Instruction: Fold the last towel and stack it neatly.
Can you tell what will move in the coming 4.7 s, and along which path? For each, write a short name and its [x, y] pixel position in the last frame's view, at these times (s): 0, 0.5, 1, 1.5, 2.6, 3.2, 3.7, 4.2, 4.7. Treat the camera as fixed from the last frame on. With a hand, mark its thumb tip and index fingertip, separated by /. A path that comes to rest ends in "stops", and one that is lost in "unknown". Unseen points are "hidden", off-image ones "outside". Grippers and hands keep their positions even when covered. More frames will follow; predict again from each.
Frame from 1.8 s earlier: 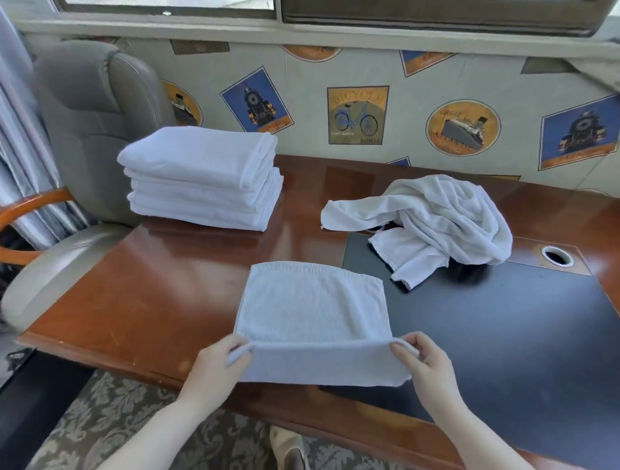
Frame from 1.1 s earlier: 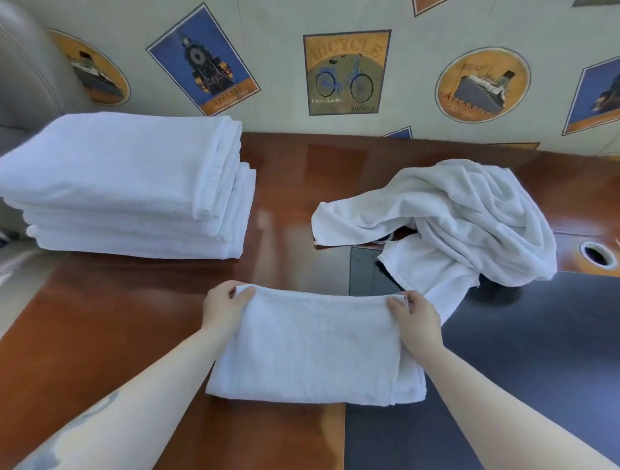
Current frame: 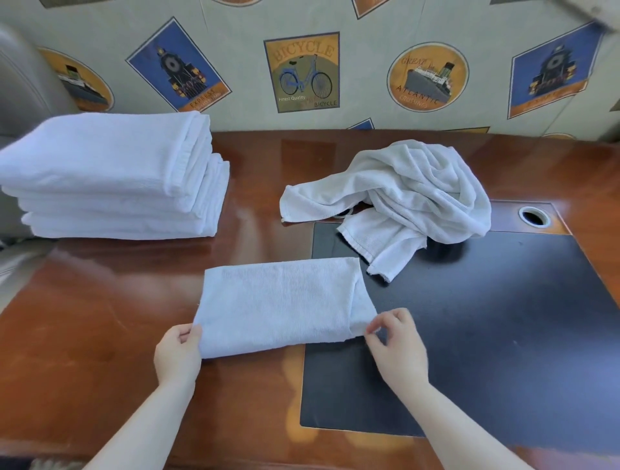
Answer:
small white towel: [283, 306] [286, 305] [292, 309] [294, 313] [302, 309] [289, 339] [286, 336] [288, 351] [286, 347]
left hand: [193, 327]/[195, 328] [193, 328]/[197, 330] [197, 329]/[200, 329] [210, 323]/[206, 350] [277, 291]/[268, 263] [259, 322]/[253, 291] [326, 323]/[309, 326] [287, 370]/[295, 360] [303, 350]/[306, 346]
right hand: [366, 332]/[368, 332] [369, 326]/[368, 332] [375, 323]/[378, 333] [374, 321]/[388, 348] [301, 293]/[305, 263] [368, 336]/[371, 340] [326, 389]/[328, 390] [363, 316]/[369, 314] [359, 315]/[365, 304]

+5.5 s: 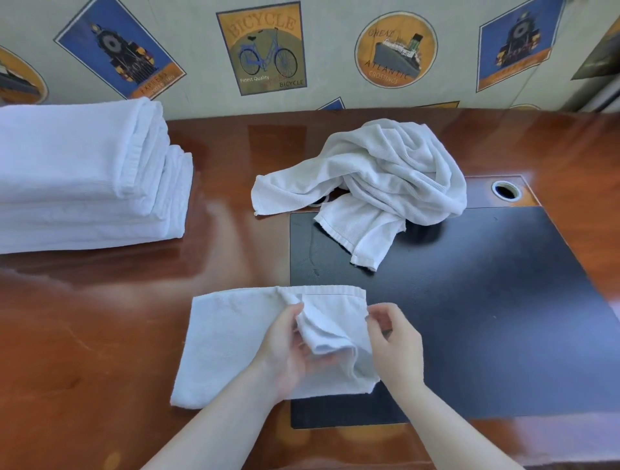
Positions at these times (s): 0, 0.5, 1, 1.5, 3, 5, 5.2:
small white towel: [277, 341] [283, 340] [286, 344] [292, 343] [303, 348] [289, 363] [241, 323]
left hand: [307, 307]/[323, 316] [232, 330]/[224, 302] [224, 288]/[228, 290] [229, 279]/[233, 282] [332, 281]/[344, 263] [226, 393]/[228, 386] [157, 339]/[165, 330]
right hand: [372, 320]/[365, 313] [362, 343]/[380, 341] [364, 378]/[381, 355] [367, 376]/[378, 352] [379, 377]/[389, 350] [350, 373]/[351, 367] [291, 307]/[296, 305]

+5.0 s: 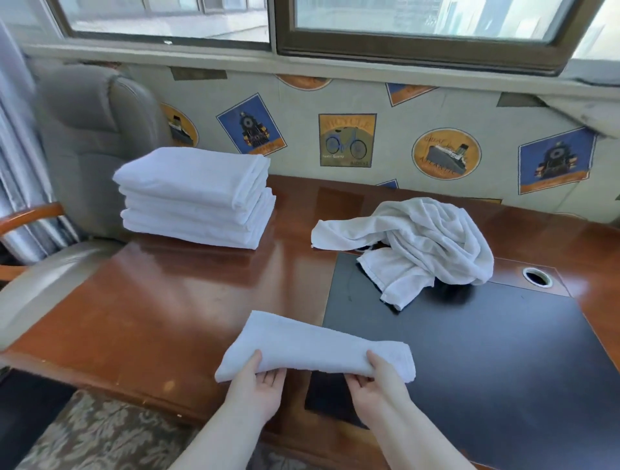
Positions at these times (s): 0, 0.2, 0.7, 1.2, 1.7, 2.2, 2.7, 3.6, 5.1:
small white towel: [315, 349] [290, 305] [199, 108] [208, 182] [213, 180] stops
large white towel: [421, 242] [421, 242] [421, 242] [421, 242] [421, 242] [421, 242] [421, 242] [422, 248] [441, 284]
left hand: [265, 352]/[265, 354] [238, 291]/[240, 292] [128, 78]/[140, 80] [150, 177]/[148, 175] [179, 172]/[177, 156] [194, 163]/[193, 150] [192, 164]/[190, 151] [340, 271]/[341, 262] [504, 269]/[490, 237]
right hand: [362, 355]/[363, 360] [330, 291]/[332, 298] [215, 85]/[214, 84] [217, 190]/[222, 192] [195, 178]/[207, 163] [212, 166]/[232, 157] [221, 177]/[231, 164] [397, 254]/[412, 234] [556, 223]/[521, 234]

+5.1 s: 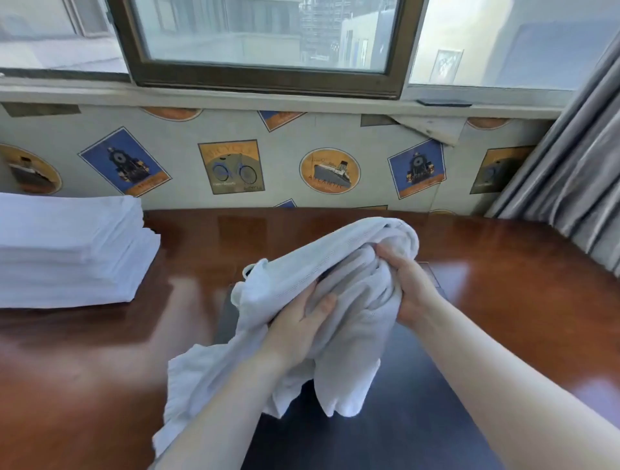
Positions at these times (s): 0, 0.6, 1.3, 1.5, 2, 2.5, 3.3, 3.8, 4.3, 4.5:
large white towel: [315, 305] [380, 329] [383, 329] [407, 303] [393, 315] [441, 332] [402, 332] [329, 320] [338, 312] [331, 308]
left hand: [336, 292]/[328, 260] [386, 386]/[370, 326] [356, 290]/[363, 285] [371, 278]/[379, 270] [393, 350]/[380, 312] [353, 375]/[331, 340] [278, 345]/[266, 346] [234, 246]/[236, 227] [231, 361]/[236, 359] [191, 325]/[191, 330]
right hand: [375, 240]/[351, 253] [461, 358]/[471, 319] [412, 264]/[415, 268] [487, 199]/[510, 198] [420, 375]/[403, 367] [440, 381]/[426, 377] [372, 371]/[388, 351] [309, 234]/[316, 221] [252, 378]/[260, 352] [259, 377]/[266, 364]

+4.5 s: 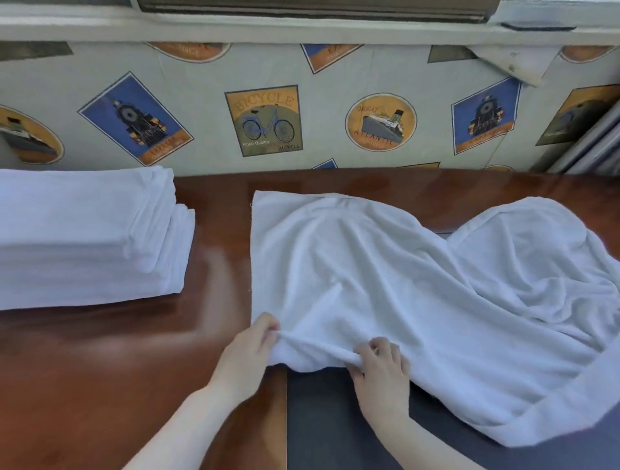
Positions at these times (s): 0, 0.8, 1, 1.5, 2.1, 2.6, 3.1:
large white towel: [426, 300] [353, 318] [386, 311] [467, 310] [478, 309] [372, 336] [372, 336]
left hand: [270, 330]/[273, 338] [392, 407]/[385, 362] [399, 376]/[373, 337] [589, 370]/[576, 342] [569, 348]/[552, 319] [593, 376]/[572, 325] [476, 422]/[407, 367]
right hand: [346, 379]/[353, 365] [471, 408]/[485, 376] [503, 410]/[504, 387] outside [610, 348]/[599, 333] outside [479, 397]/[463, 350]

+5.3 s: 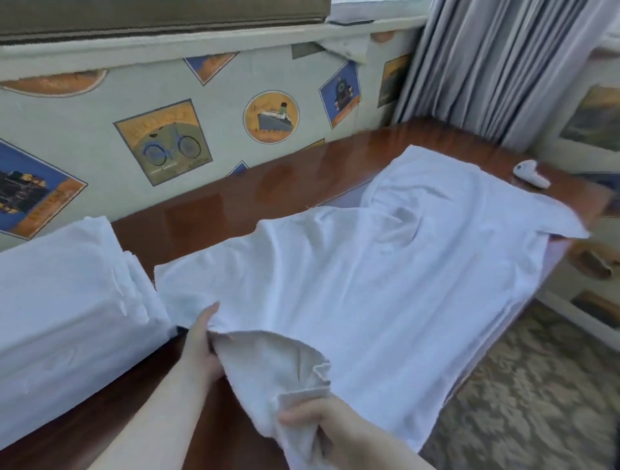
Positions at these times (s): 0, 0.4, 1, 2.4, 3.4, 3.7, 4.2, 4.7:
large white towel: [373, 276] [383, 283] [486, 248] [503, 220] [577, 207] [594, 202] [599, 198] [556, 203]
left hand: [229, 301]/[244, 308] [217, 262]/[240, 260] [405, 160]/[425, 157] [558, 239]/[545, 226] [605, 212]/[602, 206] outside outside [577, 240]/[592, 245]
right hand: [275, 433]/[264, 418] [330, 348]/[302, 346] unknown

